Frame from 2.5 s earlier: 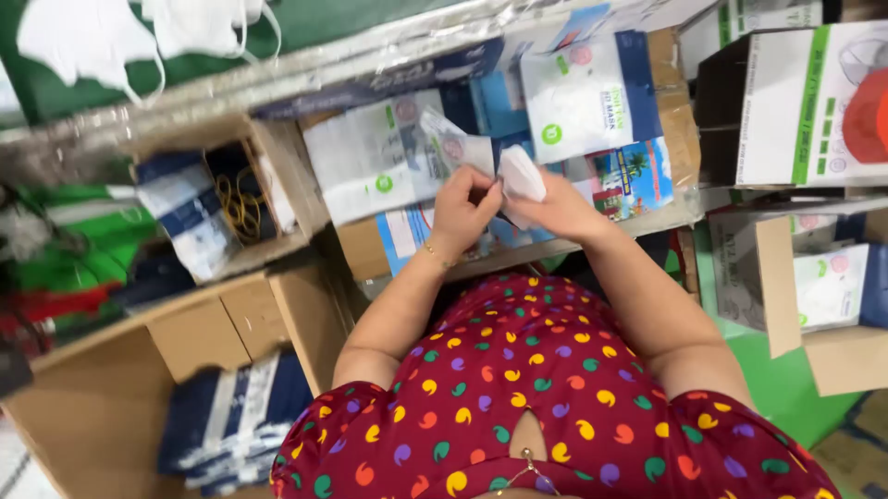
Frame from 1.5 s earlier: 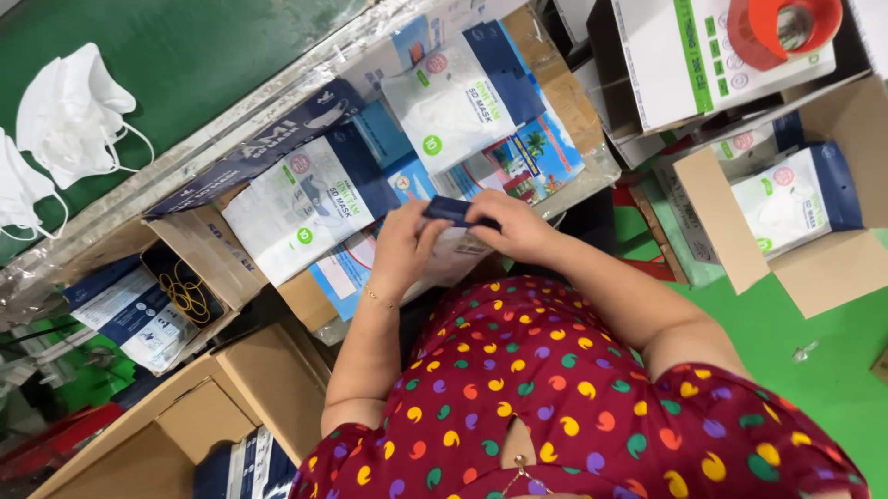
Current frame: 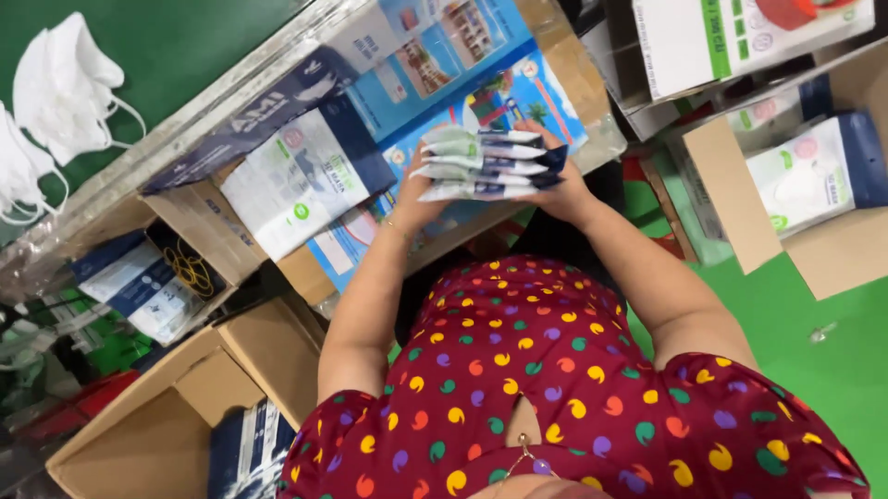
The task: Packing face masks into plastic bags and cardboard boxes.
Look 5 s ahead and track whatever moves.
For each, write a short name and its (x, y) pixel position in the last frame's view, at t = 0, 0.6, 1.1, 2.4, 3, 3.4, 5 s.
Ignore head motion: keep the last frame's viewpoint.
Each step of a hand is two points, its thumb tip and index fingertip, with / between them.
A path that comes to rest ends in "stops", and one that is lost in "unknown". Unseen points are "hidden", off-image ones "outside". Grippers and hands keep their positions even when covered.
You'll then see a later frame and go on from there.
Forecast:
white and green cardboard box: (798, 187) (798, 187) (773, 148) (738, 168) (738, 162) (754, 150) (729, 201)
orange tape dispenser: (802, 10) (802, 10) (802, 10) (802, 10) (802, 10) hidden outside
stack of filled mask bags: (486, 159) (784, 160) (792, 66) (840, 68) (840, 68) (840, 68) hidden
left hand: (469, 195)/(452, 146) (641, 225)/(684, 192) (647, 217)/(678, 207) (653, 206)/(692, 178) (671, 171)/(678, 118) (671, 174)/(671, 127) (654, 243)/(680, 190)
right hand: (513, 196)/(531, 129) (802, 136)/(812, 136) (696, 186)/(716, 148) (631, 264)/(674, 202) (700, 214)/(753, 182) (780, 152)/(857, 105) (661, 51)/(665, 51)

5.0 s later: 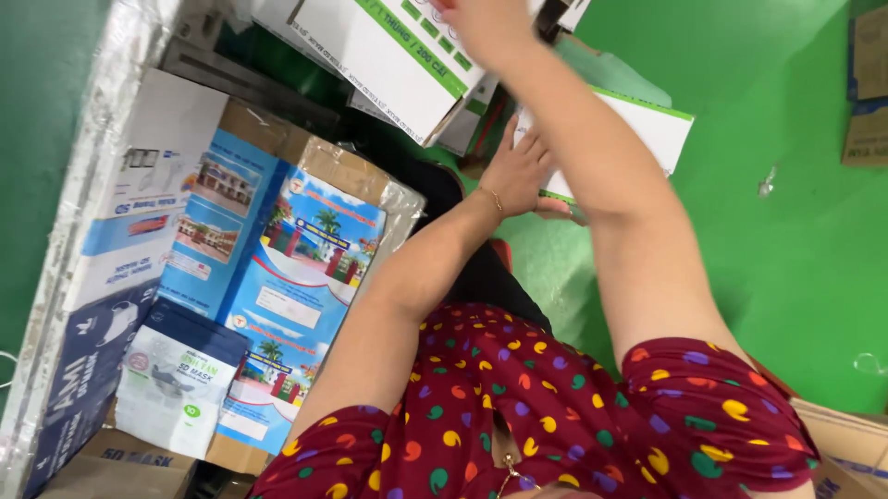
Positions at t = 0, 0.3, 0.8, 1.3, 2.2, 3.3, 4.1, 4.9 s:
white and green cardboard box: (610, 146) (593, 164) (582, 139) (582, 140) (585, 144) (572, 136) (574, 109) outside
orange tape dispenser: (444, 7) (595, 97) (598, 125) (587, 131) (611, 138) (671, 149) outside outside
left hand: (563, 216)/(562, 138) (563, 212)/(561, 128) (523, 116)/(532, 100) (537, 108)/(543, 117) (518, 124)/(477, 95) (526, 181)/(516, 112) (517, 152)/(471, 84) (504, 183)/(513, 119)
right hand: (448, 16)/(455, 4) (624, 99)/(603, 74) (641, 133)/(625, 108) (629, 132)/(613, 105) (654, 132)/(643, 108) (665, 171)/(691, 153) (494, 29)/outside outside

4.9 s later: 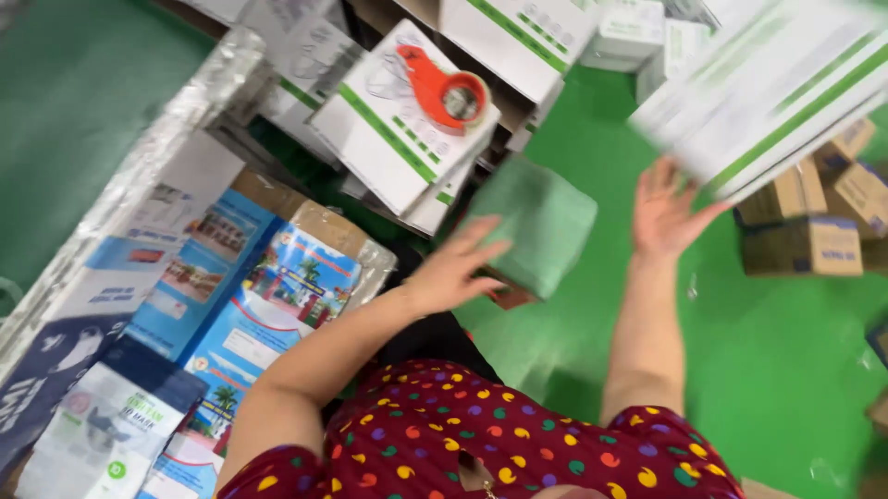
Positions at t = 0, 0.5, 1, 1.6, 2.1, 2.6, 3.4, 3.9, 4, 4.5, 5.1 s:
white and green cardboard box: (770, 90) (674, 170) (674, 170) (674, 170) (674, 170) (674, 170) hidden hidden hidden hidden hidden
open cardboard box with brown interior: hidden hidden hidden (586, 228) (576, 215) (573, 205) (595, 294) stops
bunch of white face masks: hidden outside outside hidden hidden hidden (84, 304) (200, 341) (231, 374) (299, 382) (280, 408)
left hand: (496, 290)/(505, 244) (395, 269)/(378, 232) (392, 252)/(376, 217) (544, 276)/(570, 253) (516, 260)/(548, 233) (520, 261)/(539, 228) (147, 271)/(59, 267) (229, 345)/(194, 316) (253, 375)/(202, 351) (320, 377)/(273, 354) (322, 392)/(255, 372)

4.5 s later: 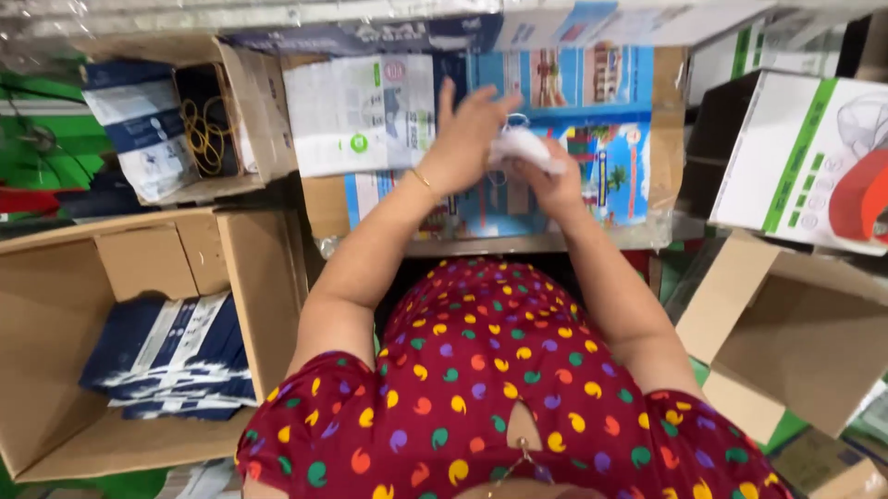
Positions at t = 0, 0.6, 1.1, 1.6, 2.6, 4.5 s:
bunch of white face masks: (524, 150) (513, 149) (567, 196) (523, 145) (522, 125) hidden
white and navy mask bag: (382, 111) (382, 111) (388, 111) (390, 109) (445, 122) (604, 108)
left hand: (492, 167)/(518, 109) (488, 178)/(502, 103) (450, 130)/(448, 97) (444, 108)/(439, 94) (492, 146)/(482, 147) outside
right hand: (529, 167)/(529, 140) (508, 178)/(532, 130) (571, 177)/(564, 161) (549, 157)/(544, 129) (513, 138)/(515, 124) (598, 152)/(629, 114)

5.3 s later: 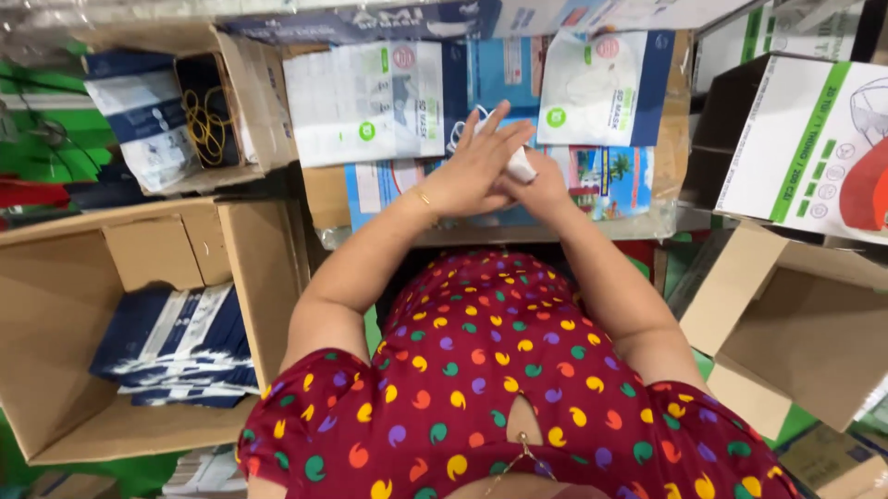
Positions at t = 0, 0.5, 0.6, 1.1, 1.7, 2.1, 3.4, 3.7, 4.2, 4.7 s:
bunch of white face masks: (513, 158) (565, 161) (529, 156) (501, 168) (522, 146) hidden hidden hidden hidden hidden
white and navy mask bag: (395, 100) (394, 105) (397, 106) (434, 102) (494, 184) (513, 170) (601, 108) (608, 96) stops
bunch of white face masks: hidden hidden hidden hidden hidden hidden hidden (515, 43) (494, 181) (507, 166)
left hand: (504, 194)/(519, 121) (453, 119)/(451, 106) (457, 121)/(453, 106) (470, 132)/(464, 120) (495, 133)/(492, 120) (506, 148)/(503, 139) outside (491, 82)/(495, 44) (474, 197)/(482, 123) (474, 169)/(480, 127)
right hand: (501, 178)/(506, 153) (564, 168)/(559, 147) (548, 178)/(536, 149) (510, 173)/(515, 138) (511, 174)/(510, 152) (516, 192)/(514, 177) (619, 143)/(668, 107) (573, 152)/(622, 76) (514, 201)/(517, 160) (524, 196)/(521, 174)

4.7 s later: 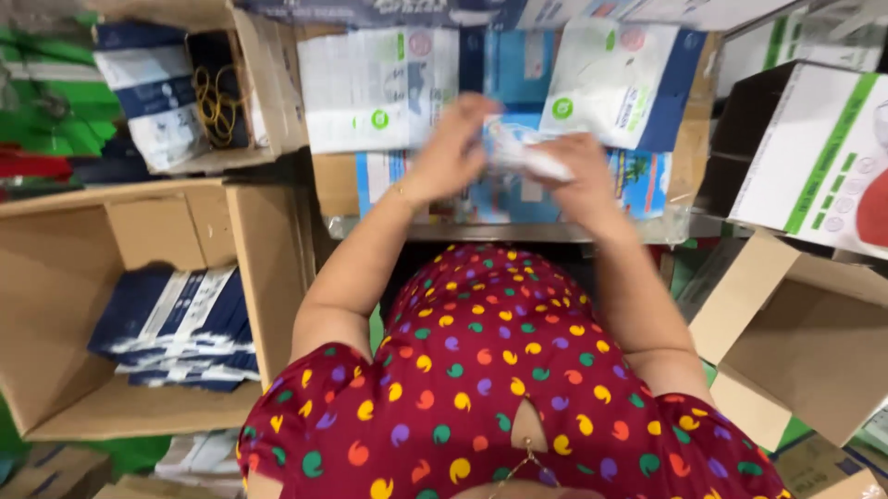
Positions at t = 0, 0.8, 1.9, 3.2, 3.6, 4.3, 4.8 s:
bunch of white face masks: (524, 152) (519, 160) (548, 135) hidden hidden hidden hidden
white and navy mask bag: (402, 86) (435, 76) (519, 175) (643, 98) (636, 78) (653, 85) (653, 85)
bunch of white face masks: hidden hidden hidden hidden hidden (518, 139) (487, 136)
left hand: (489, 155)/(497, 110) (483, 97)/(479, 87) (511, 125)/(506, 120) unknown
right hand: (540, 185)/(539, 161) (535, 189)/(518, 168) (542, 176)/(537, 154) (589, 121)/(623, 68) (578, 57)/(624, 23) (541, 164)/(593, 92) (573, 129)/(510, 118)

